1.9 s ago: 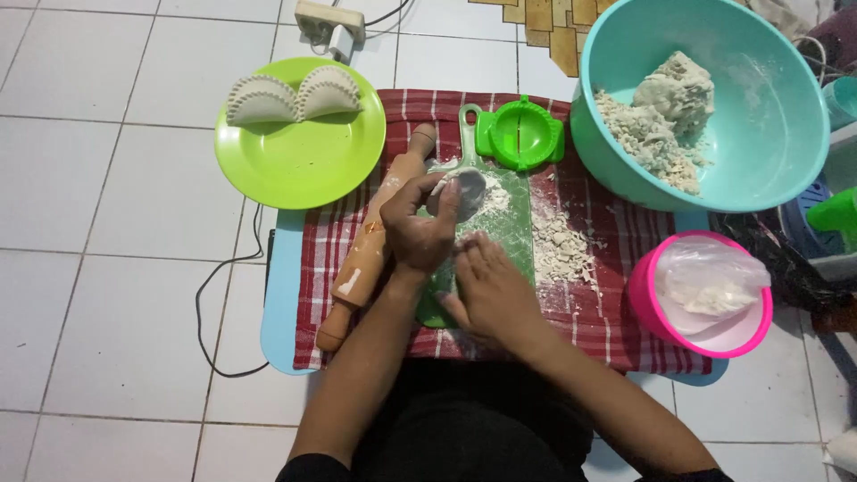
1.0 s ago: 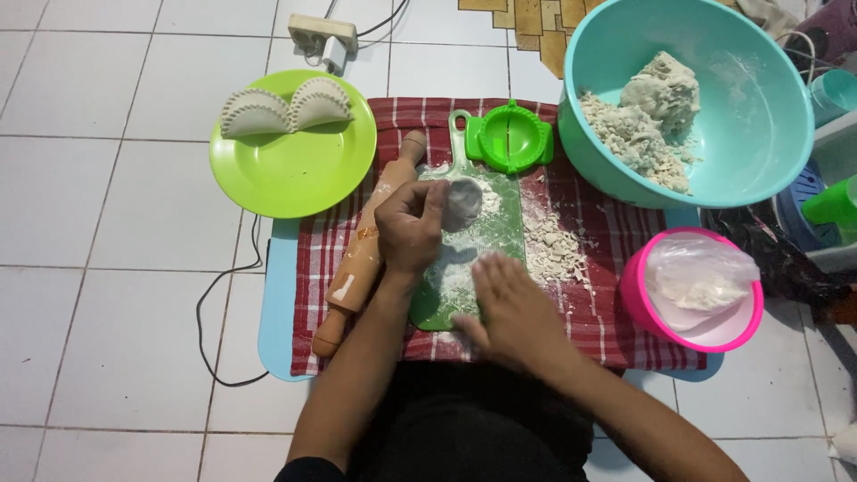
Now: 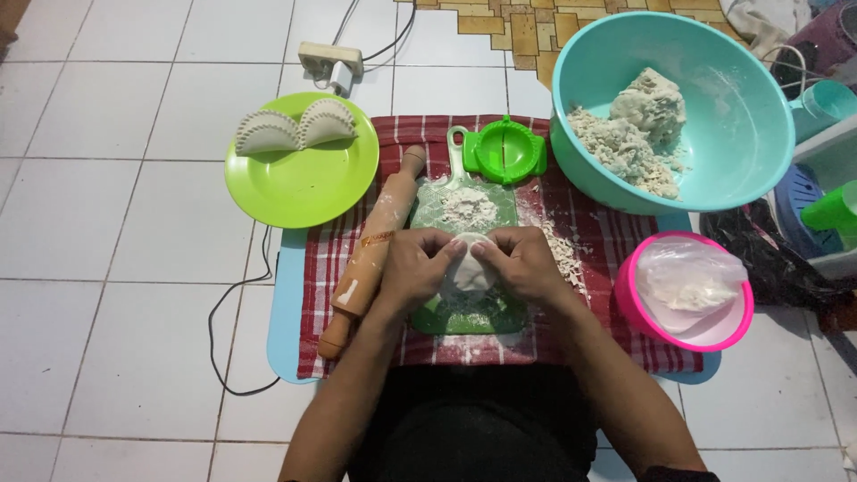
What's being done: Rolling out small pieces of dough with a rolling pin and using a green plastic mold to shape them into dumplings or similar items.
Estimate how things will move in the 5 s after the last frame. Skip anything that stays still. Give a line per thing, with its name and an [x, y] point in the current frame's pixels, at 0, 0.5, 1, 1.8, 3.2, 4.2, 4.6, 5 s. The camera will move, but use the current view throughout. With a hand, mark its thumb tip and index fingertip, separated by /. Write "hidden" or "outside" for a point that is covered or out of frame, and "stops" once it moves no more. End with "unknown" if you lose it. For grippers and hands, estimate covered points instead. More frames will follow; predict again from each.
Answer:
wooden rolling pin: [374, 248] [374, 248] [374, 248] [374, 241] [439, 268] [441, 308] [433, 248] [439, 299]
left hand: [465, 245]/[464, 248] [467, 271]/[461, 257] [496, 307]/[488, 275] [393, 254]/[358, 246] [462, 280]/[422, 248] [480, 359]/[423, 288] [451, 231]/[403, 186] [482, 353]/[414, 273]
right hand: [470, 245]/[477, 265] [492, 222]/[496, 216] [480, 212]/[482, 212] [453, 298]/[456, 264] [490, 248]/[496, 212] [501, 311]/[493, 271] [456, 192]/[479, 147] [507, 304]/[520, 243]

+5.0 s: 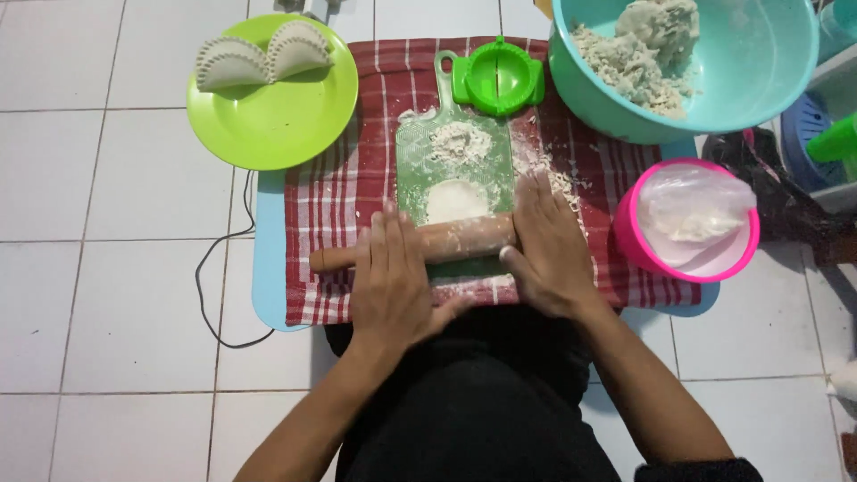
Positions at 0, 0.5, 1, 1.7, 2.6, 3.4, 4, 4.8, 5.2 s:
wooden rolling pin: [433, 244] [424, 194] [435, 252] [430, 220] [434, 224] [430, 208] [425, 190] [439, 265] [445, 250]
left hand: [478, 299]/[405, 217] [437, 181]/[390, 133] [463, 297]/[413, 232] [461, 252]/[399, 175] [477, 259]/[400, 185] [446, 213]/[393, 152] [430, 169]/[389, 111] [464, 324]/[419, 259] [430, 281]/[410, 255]
right hand: [504, 248]/[519, 185] [451, 135]/[486, 80] [500, 271]/[512, 206] [477, 213]/[483, 156] [492, 208]/[501, 154] [466, 189]/[479, 129] [457, 149]/[467, 83] [522, 316]/[519, 239] [519, 234]/[535, 178]

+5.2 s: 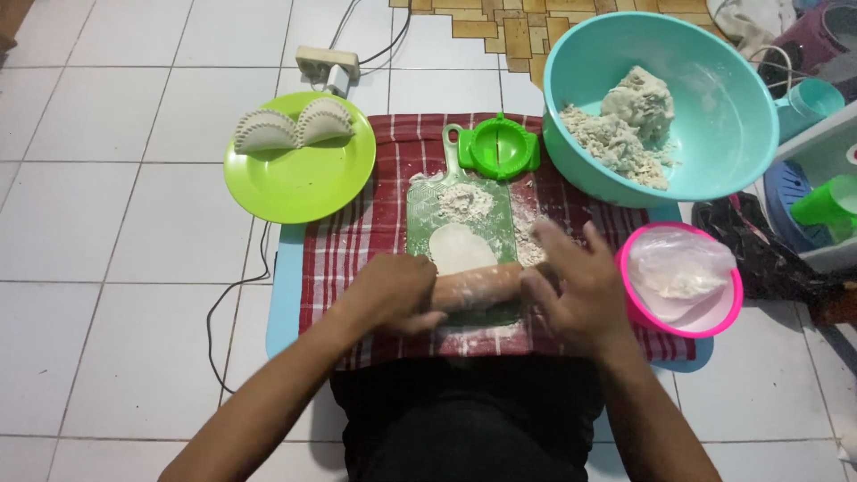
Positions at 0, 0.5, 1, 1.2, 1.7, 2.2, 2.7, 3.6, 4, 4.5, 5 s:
wooden rolling pin: [449, 292] [383, 221] [377, 226] [379, 226] [387, 230] [449, 238] [451, 238] [442, 246] [448, 286] [435, 230] [453, 290]
flattened piece of white dough: [465, 262] [466, 269] [466, 271] [467, 272] [458, 261] [463, 264] [463, 264] [463, 264] [463, 264] [452, 229] [475, 274]
left hand: [435, 321]/[416, 296] [374, 235]/[385, 252] [367, 246]/[380, 254] [368, 244]/[379, 253] [387, 247]/[380, 266] [438, 264]/[420, 245] [443, 265]/[421, 240] [444, 246]/[420, 198] [481, 324]/[417, 253] [419, 197]/[392, 169] [483, 336]/[429, 269]
right hand: [518, 279]/[532, 227] [453, 248]/[438, 230] [448, 247]/[444, 243] [449, 246]/[448, 245] [490, 244]/[497, 232] [551, 222]/[557, 228] [550, 208]/[565, 219] [470, 190]/[485, 151] [498, 271]/[500, 232] [450, 158]/[467, 118] [516, 272]/[525, 225]

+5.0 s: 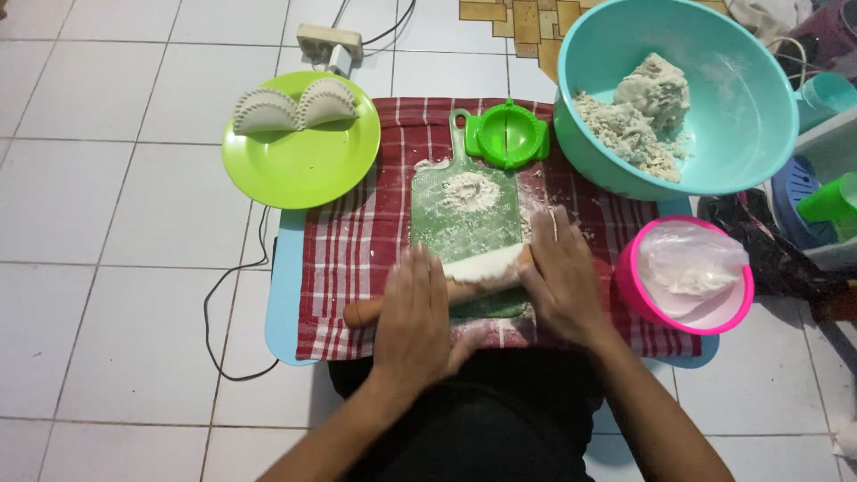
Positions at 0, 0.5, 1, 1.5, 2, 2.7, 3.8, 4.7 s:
wooden rolling pin: [458, 283] [452, 274] [455, 272] [455, 271] [450, 250] [465, 300] [444, 250] [447, 233]
flattened piece of white dough: [481, 266] [474, 251] [470, 242] [470, 238] [467, 257] [467, 257] [461, 258] [448, 240]
left hand: [489, 330]/[435, 260] [468, 292]/[446, 244] [463, 247]/[461, 250] [454, 252]/[448, 231] [436, 252]/[431, 221] [493, 351]/[435, 280] [430, 231]/[404, 202] [427, 207]/[413, 190]
right hand: [523, 265]/[533, 217] [498, 263]/[499, 226] [476, 237]/[470, 235] [493, 212]/[490, 204] [489, 199]/[486, 172] [534, 286]/[542, 231] [472, 264]/[468, 212] [468, 240]/[462, 222]

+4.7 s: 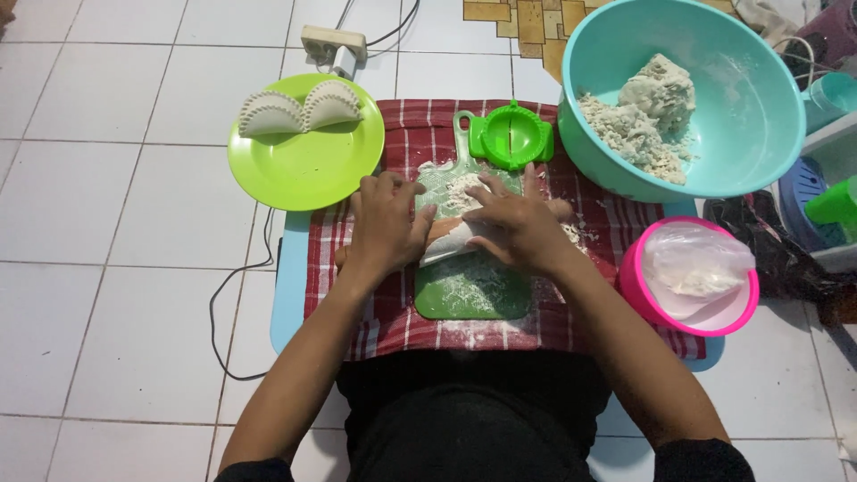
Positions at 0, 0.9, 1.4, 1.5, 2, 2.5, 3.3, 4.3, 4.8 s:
flattened piece of white dough: [454, 241] [472, 260] [469, 246] [468, 245] [471, 255] [473, 264] [472, 267] stops
left hand: [433, 208]/[420, 191] [464, 260]/[469, 253] [457, 246]/[450, 238] [459, 244]/[451, 238] [465, 251]/[459, 257] [458, 252]/[461, 247] [444, 253]/[456, 249] [447, 256]/[445, 260] [468, 309]/[463, 281]
right hand: [473, 241]/[468, 224] [483, 271]/[486, 277] [485, 242]/[479, 221] [483, 241]/[481, 224] [480, 250]/[485, 257] [487, 268]/[487, 272] [487, 269]/[485, 274] [492, 264]/[488, 273] [498, 288]/[487, 285]

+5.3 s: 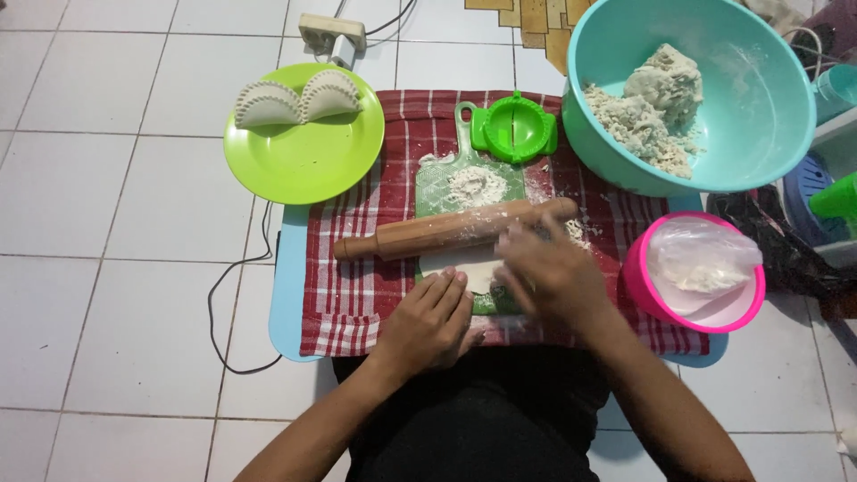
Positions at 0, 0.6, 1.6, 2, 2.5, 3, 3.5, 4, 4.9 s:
wooden rolling pin: [455, 229] [461, 263] [456, 228] [455, 233] [458, 237] [454, 228] [394, 183] [389, 188] [448, 230]
flattened piece of white dough: [469, 266] [473, 250] [464, 226] [466, 241] [470, 268] [471, 265] [463, 263] [463, 265] [474, 262]
left hand: [482, 325]/[472, 293] [467, 290]/[426, 238] [454, 237]/[439, 210] [455, 239]/[449, 237] [464, 286]/[458, 290] [443, 243]/[438, 218] [380, 189]/[402, 201] [374, 189]/[403, 199] [460, 247]/[443, 216]
right hand: [499, 272]/[495, 248] [501, 263]/[496, 228] [479, 239]/[478, 191] [479, 239]/[476, 224] [486, 283]/[486, 282] [523, 216]/[528, 210] [469, 237]/[458, 226] [473, 233]/[474, 233] [478, 183]/[492, 169]

